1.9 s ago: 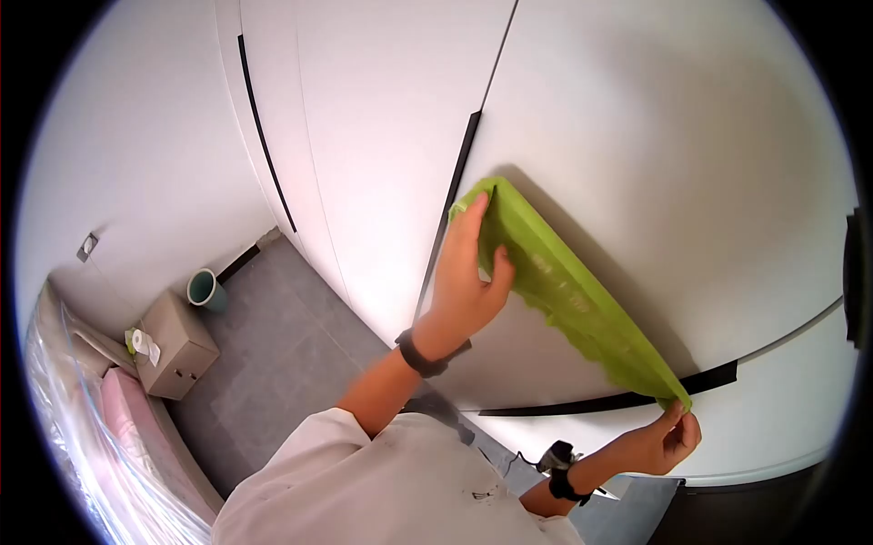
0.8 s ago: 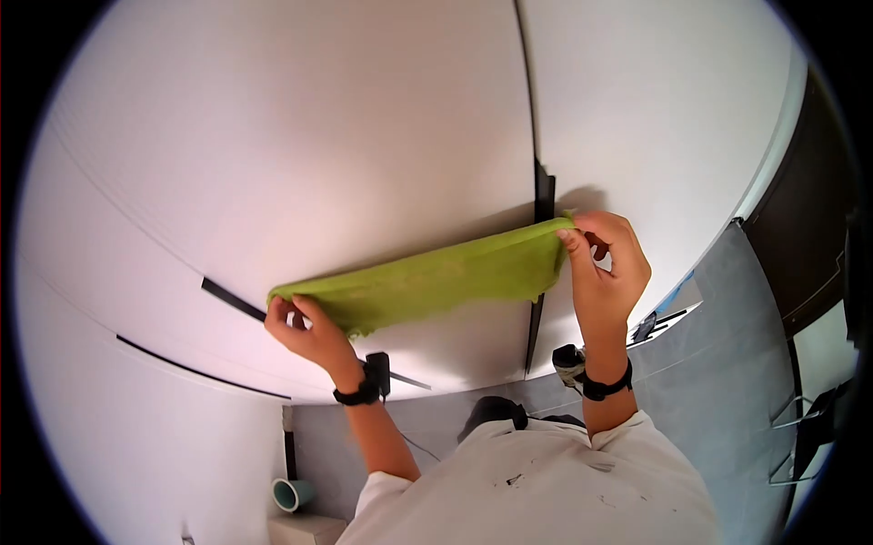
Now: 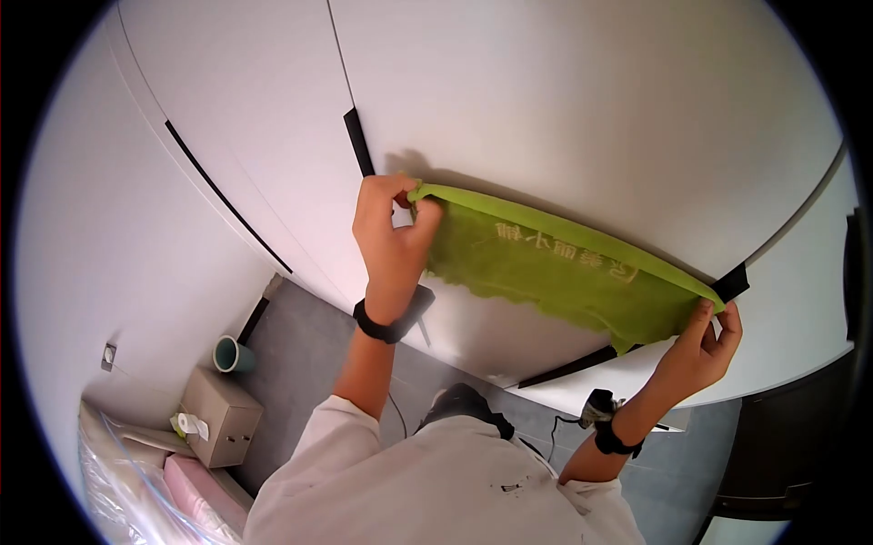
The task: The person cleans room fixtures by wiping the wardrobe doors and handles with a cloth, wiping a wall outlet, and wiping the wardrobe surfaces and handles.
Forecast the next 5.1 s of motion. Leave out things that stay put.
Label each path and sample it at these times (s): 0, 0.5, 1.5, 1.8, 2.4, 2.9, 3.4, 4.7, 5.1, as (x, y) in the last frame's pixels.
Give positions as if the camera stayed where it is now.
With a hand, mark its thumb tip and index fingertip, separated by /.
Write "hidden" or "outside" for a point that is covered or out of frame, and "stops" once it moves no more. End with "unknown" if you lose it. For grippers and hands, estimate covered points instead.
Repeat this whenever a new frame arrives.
green cleaning cloth: (559, 270) (542, 314) (509, 364) (495, 358) (529, 266) (494, 204) (472, 197) (637, 314) (596, 322)
left hand: (414, 195)/(407, 188) (445, 279)/(441, 270) (423, 344)/(417, 345) (417, 335)/(408, 340) (402, 210)/(386, 209) (382, 152)/(358, 148) (377, 131)/(363, 118) (481, 311)/(475, 302) (487, 310)/(488, 301)
right hand: (709, 302)/(726, 301) (643, 337)/(655, 335) (577, 371)/(584, 370) (576, 368)/(581, 369) (683, 316)/(696, 314) (690, 294)/(691, 303) (653, 305)/(658, 312) (742, 304)/(745, 304) (686, 306)/(692, 305)

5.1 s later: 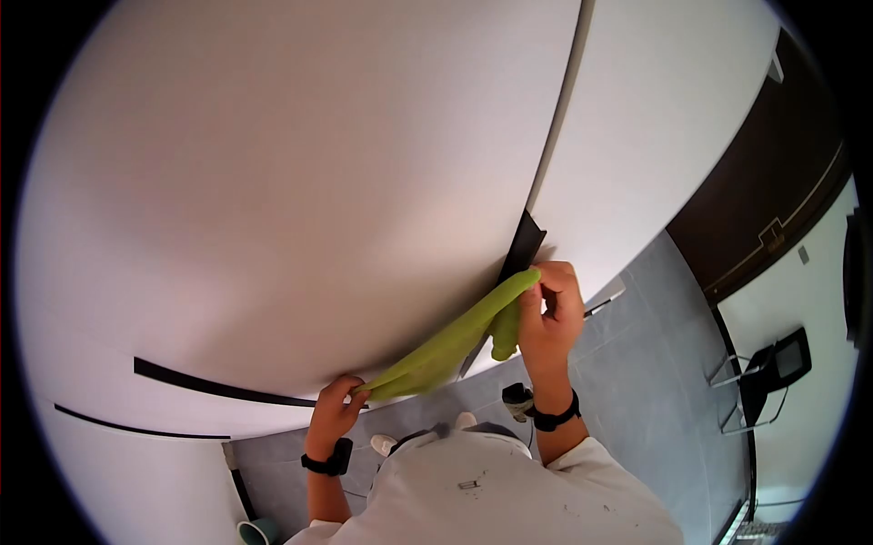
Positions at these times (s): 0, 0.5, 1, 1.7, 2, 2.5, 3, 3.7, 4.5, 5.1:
green cleaning cloth: (453, 346) (390, 378) (212, 426) (113, 447) (97, 436) (83, 426) (97, 402) (90, 407) (130, 389) (119, 359)
left hand: (366, 392)/(361, 386) (334, 402)/(329, 394) (189, 445)/(180, 440) (94, 450)/(89, 446) (75, 425)/(68, 423) (68, 416)/(64, 416) (73, 393)/(69, 390) (70, 389)/(72, 395) (110, 384)/(110, 393) (116, 376)/(114, 386)
right hand: (524, 277)/(529, 273) (473, 346)/(474, 343) (234, 351)/(236, 341) (140, 439)/(137, 434) (120, 430)/(120, 422) (107, 428)/(103, 421) (126, 409)/(125, 406) (121, 425)/(118, 426) (160, 379)/(160, 376) (116, 316)/(119, 307)

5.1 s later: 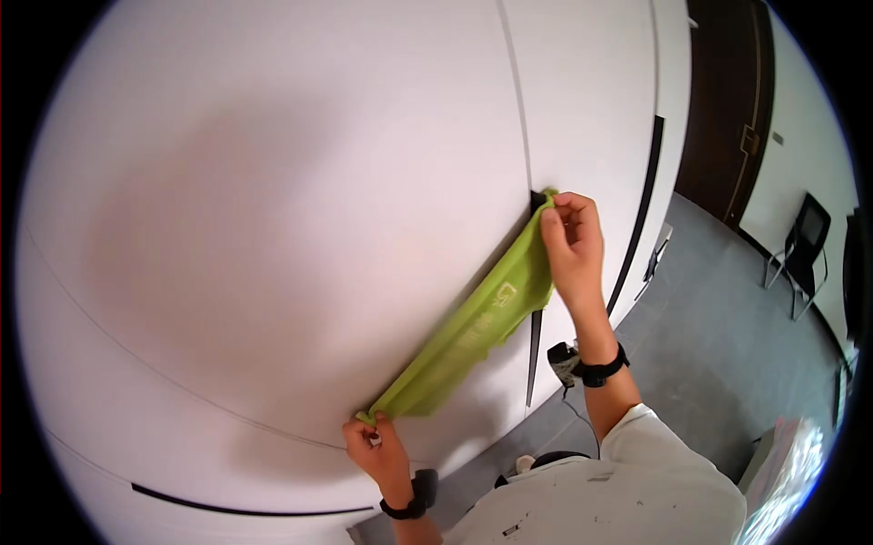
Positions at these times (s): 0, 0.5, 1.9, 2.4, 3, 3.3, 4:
green cleaning cloth: (475, 324) (453, 357) (433, 394) (232, 474) (214, 447) (257, 428) (499, 261)
left hand: (377, 409)/(372, 428) (372, 437)/(363, 450) (359, 451)/(347, 461) (189, 490)/(188, 500) (159, 458)/(154, 460) (173, 451)/(171, 454) (422, 327)/(408, 322)
right hand: (547, 212)/(553, 200) (521, 216)/(528, 212) (508, 289)/(516, 292) (288, 399)/(292, 386) (291, 400)/(294, 396) (323, 383)/(324, 379) (550, 186)/(549, 182)

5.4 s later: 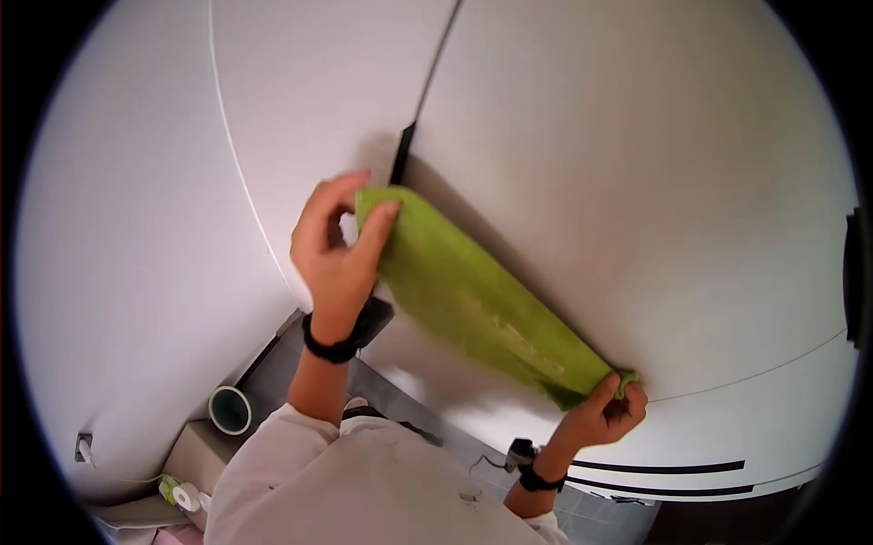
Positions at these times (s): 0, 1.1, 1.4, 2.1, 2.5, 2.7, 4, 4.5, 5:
green cleaning cloth: (477, 307) (490, 299) (473, 301) (469, 284) (496, 278) (491, 276) (680, 483) (690, 510) (713, 507)
left hand: (389, 204)/(361, 178) (418, 163)/(397, 151) (413, 156)/(378, 154) (392, 132)/(371, 134) (423, 124)/(400, 122) (419, 129)/(399, 124) (653, 472)/(656, 461) (684, 507)/(692, 502) (670, 531)/(675, 527)
right hand: (613, 377)/(624, 388) (604, 404)/(622, 417) (598, 412)/(618, 425) (597, 397)/(621, 411) (597, 394)/(621, 409) (585, 392)/(609, 406) (718, 464)/(721, 467) (697, 513)/(696, 514) (743, 490)/(744, 490)

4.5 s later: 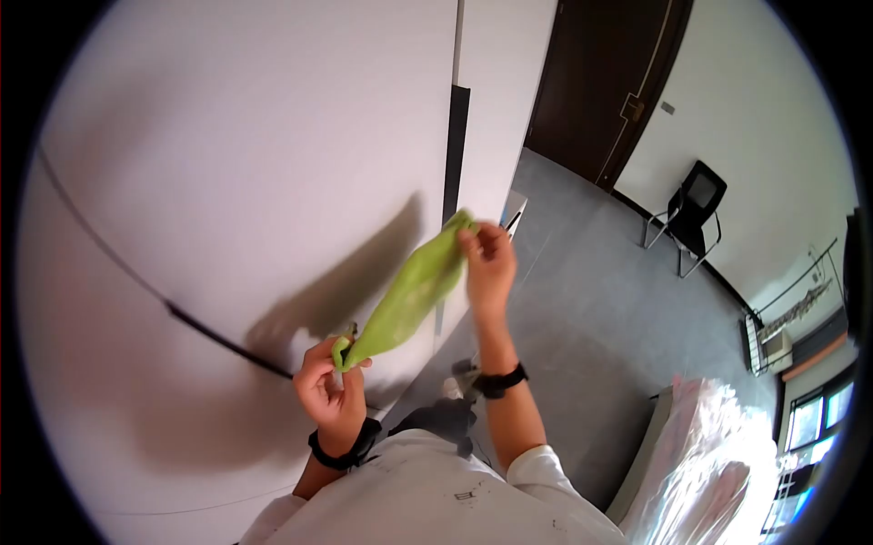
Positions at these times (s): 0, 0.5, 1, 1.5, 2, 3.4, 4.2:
green cleaning cloth: (412, 293) (478, 179) (438, 183) (422, 230) (457, 190) (447, 195) (461, 210)
left hand: (354, 361)/(332, 359) (493, 285)/(489, 270) (413, 302)/(402, 294) (382, 375)/(376, 383) (412, 341)/(400, 350) (439, 332)/(429, 338) (431, 351)/(417, 351)
right hand: (466, 231)/(474, 226) (468, 102)/(473, 97) (447, 111)/(449, 107) (427, 151)/(423, 131) (465, 109)/(464, 103) (469, 117)/(479, 102) (470, 116)/(477, 112)

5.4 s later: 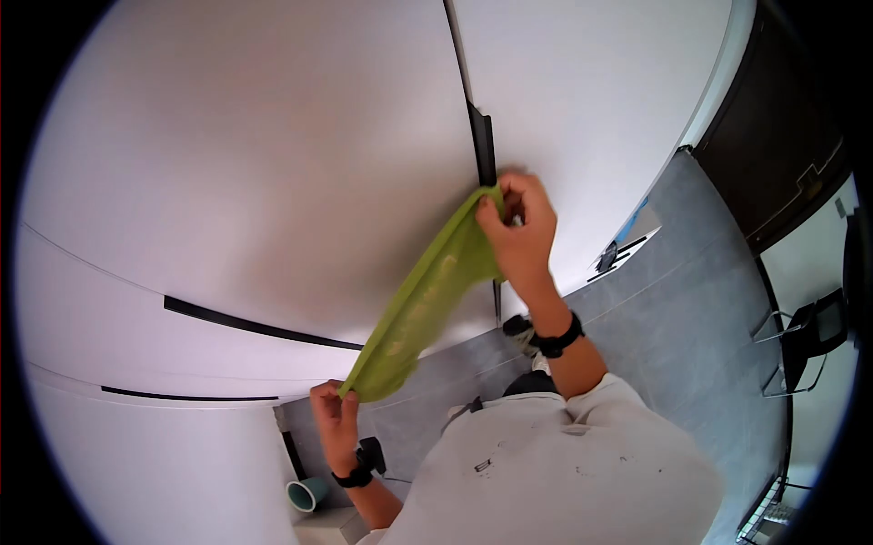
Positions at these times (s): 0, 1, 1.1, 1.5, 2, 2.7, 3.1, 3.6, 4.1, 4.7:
green cleaning cloth: (428, 293) (446, 321) (447, 325) (450, 327) (405, 268) (331, 378) (230, 402) (218, 355) (311, 294) (274, 341)
left hand: (350, 394)/(338, 392) (383, 376)/(374, 377) (391, 372)/(382, 373) (401, 361)/(394, 362) (311, 397)/(281, 386) (314, 439)/(301, 434) (280, 472)/(269, 472) (219, 426)/(212, 425) (255, 371)/(242, 369) (264, 393)/(253, 386)
right hand: (483, 204)/(494, 194) (487, 268)/(498, 261) (489, 281)/(498, 276) (491, 290)/(498, 285) (486, 153)/(499, 144) (340, 266)/(345, 257) (183, 307)/(183, 295) (214, 277)/(213, 258) (327, 225)/(348, 211) (248, 287)/(253, 274)

